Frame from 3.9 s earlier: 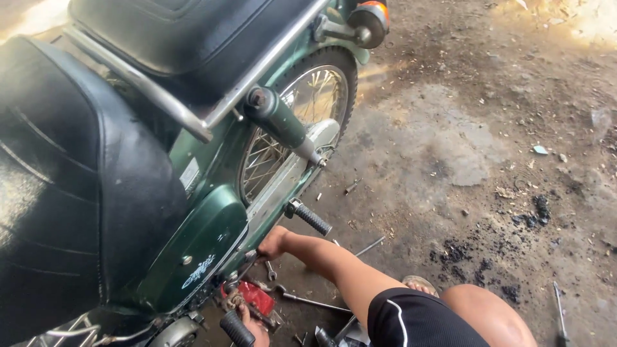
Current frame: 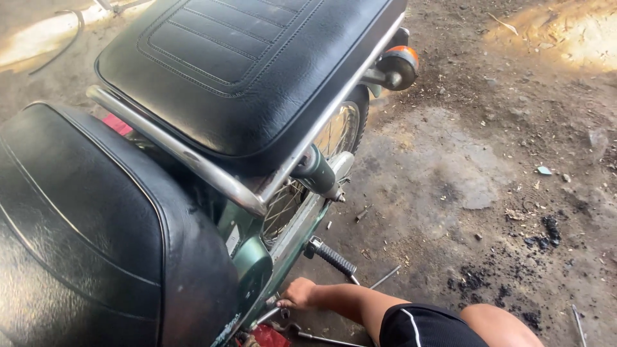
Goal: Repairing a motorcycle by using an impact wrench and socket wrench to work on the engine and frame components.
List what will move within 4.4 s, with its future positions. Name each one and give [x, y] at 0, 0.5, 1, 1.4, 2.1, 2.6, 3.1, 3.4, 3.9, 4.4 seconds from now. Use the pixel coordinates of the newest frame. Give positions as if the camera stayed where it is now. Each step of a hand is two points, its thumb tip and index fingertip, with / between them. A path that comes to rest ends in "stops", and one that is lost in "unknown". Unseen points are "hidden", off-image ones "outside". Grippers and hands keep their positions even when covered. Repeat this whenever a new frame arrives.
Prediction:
long silver ring wrench: [270, 313] [268, 320] [267, 327] [250, 307] [216, 297] [212, 303] [217, 312] [215, 314] [211, 317] hidden
rag-wrapped socket wrench: hidden hidden outside [224, 345] [212, 342] outside outside outside stops
right hand: [276, 306]/[290, 303] [274, 299]/[288, 293] [282, 315]/[298, 310] [271, 296]/[278, 291] [229, 286]/[237, 272] [234, 286]/[237, 283] [237, 280]/[244, 284] [243, 284]/[246, 284] [246, 296]/[250, 291] [238, 284]/[244, 282]

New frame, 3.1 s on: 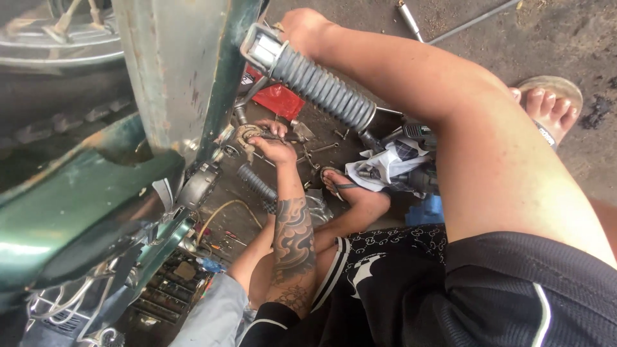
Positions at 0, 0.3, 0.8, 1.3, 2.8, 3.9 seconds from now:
long silver ring wrench: [256, 87] [252, 90] [245, 97] hidden [274, 93] hidden
rag-wrapped socket wrench: [256, 134] [254, 138] [256, 133] [258, 135] [262, 131] [270, 127]
left hand: [246, 145]/[262, 123] [248, 145]/[253, 115] [248, 141]/[250, 122] [253, 144]/[255, 121] [253, 139]/[273, 116] [260, 134]/[293, 130]
right hand: [277, 43]/[293, 45] [276, 56]/[284, 53] [288, 69]/[297, 60] [266, 59]/[278, 51] [306, 81]/[304, 69] [248, 122]/[253, 116]

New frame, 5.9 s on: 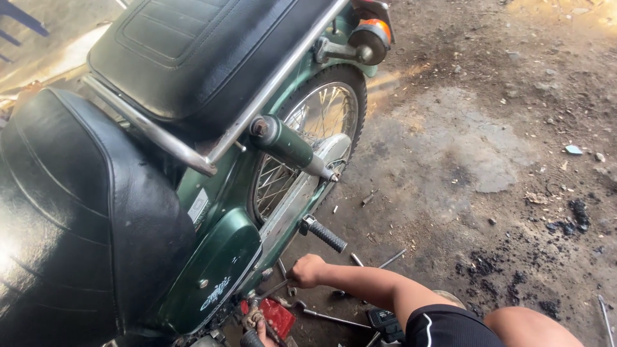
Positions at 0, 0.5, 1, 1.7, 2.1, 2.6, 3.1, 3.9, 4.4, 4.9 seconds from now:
long silver ring wrench: [277, 287] [274, 287] [269, 278] [261, 266] [260, 265] [257, 270] [258, 273] [252, 286] [256, 276] [256, 278]
rag-wrapped socket wrench: hidden [261, 323] [256, 319] [251, 317] [244, 317] [242, 322] [251, 314] [255, 308] [255, 308] [248, 319]
right hand: [291, 286]/[299, 279] [287, 286]/[290, 277] [293, 255]/[303, 253] [272, 257]/[275, 248] [274, 261]/[275, 251] [270, 264]/[272, 254] [277, 261]/[275, 255] [262, 282]/[263, 274] [263, 276]/[274, 265] [265, 277]/[272, 267]

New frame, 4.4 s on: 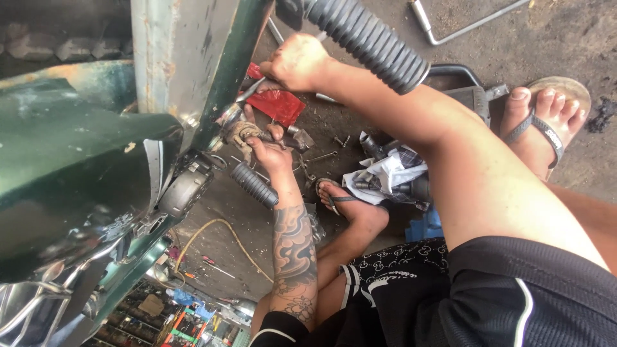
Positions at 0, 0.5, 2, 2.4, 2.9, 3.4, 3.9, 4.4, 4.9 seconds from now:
long silver ring wrench: [253, 89] [253, 92] [256, 94] [254, 94] [263, 99] [270, 94] [273, 98] [265, 90] [266, 93]
left hand: [246, 143]/[251, 108] [242, 145]/[251, 113] [243, 146]/[257, 119] [243, 148]/[255, 115] [239, 149]/[265, 136] [258, 128]/[259, 130] [258, 121]/[260, 130] stops
right hand: [262, 89]/[279, 69] [265, 91]/[276, 74] [273, 92]/[273, 80] [272, 94]/[275, 85] [278, 99]/[285, 100] [304, 105]/[306, 100] [300, 108]/[306, 103] [279, 95]/[294, 88] [278, 93]/[300, 93]

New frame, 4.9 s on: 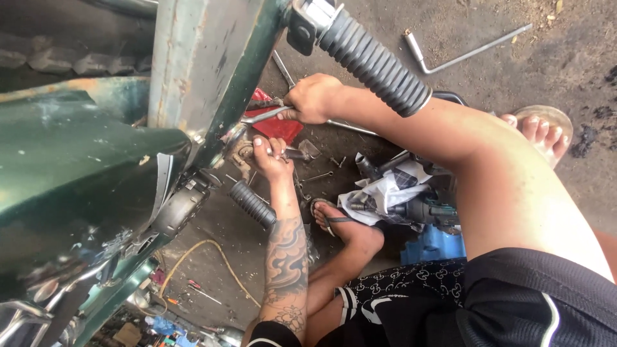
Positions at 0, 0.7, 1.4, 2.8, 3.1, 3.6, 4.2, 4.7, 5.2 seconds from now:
long silver ring wrench: [268, 115] [270, 117] [275, 119] [254, 88] [254, 92] [252, 95] [250, 100] [264, 118] [255, 108]
left hand: [258, 138]/[264, 152] [258, 140]/[268, 155] [247, 138]/[260, 153] [251, 147]/[255, 134] [253, 148]/[257, 133] [236, 154]/[263, 153] [246, 157]/[233, 131] [244, 160]/[265, 154] [245, 164]/[267, 154]
right hand: [280, 114]/[300, 115] [282, 119]/[301, 116] [286, 123]/[303, 120] [264, 75]/[273, 74] [255, 93]/[276, 79] [255, 65]/[267, 68] [256, 80]/[272, 82] [270, 122]/[283, 112] [265, 106]/[287, 95]

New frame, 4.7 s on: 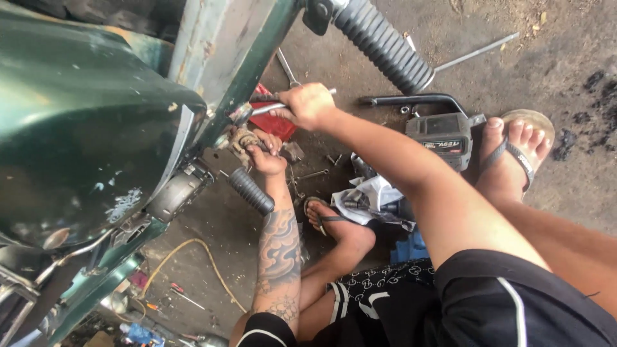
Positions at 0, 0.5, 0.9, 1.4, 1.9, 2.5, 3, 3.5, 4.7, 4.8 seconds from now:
long silver ring wrench: [269, 108] [261, 97] [258, 95] [254, 92] [251, 90] [266, 104] [252, 91] hidden [255, 98] [257, 99]
left hand: [246, 147]/[265, 144] [246, 151]/[267, 145] [248, 148]/[272, 146] [245, 148]/[268, 146] [242, 147]/[267, 145] [243, 146]/[266, 144] [241, 147]/[268, 144] [241, 147]/[268, 129] [243, 152]/[263, 142] [241, 151]/[262, 143]
right hand: [276, 112]/[288, 104] [271, 96]/[294, 88] [269, 82]/[285, 80] [260, 80]/[279, 71] [259, 84]/[280, 68] [272, 111]/[291, 104] [275, 78]/[296, 84] [271, 83]/[295, 81] [267, 101]/[294, 87] [270, 97]/[297, 87]

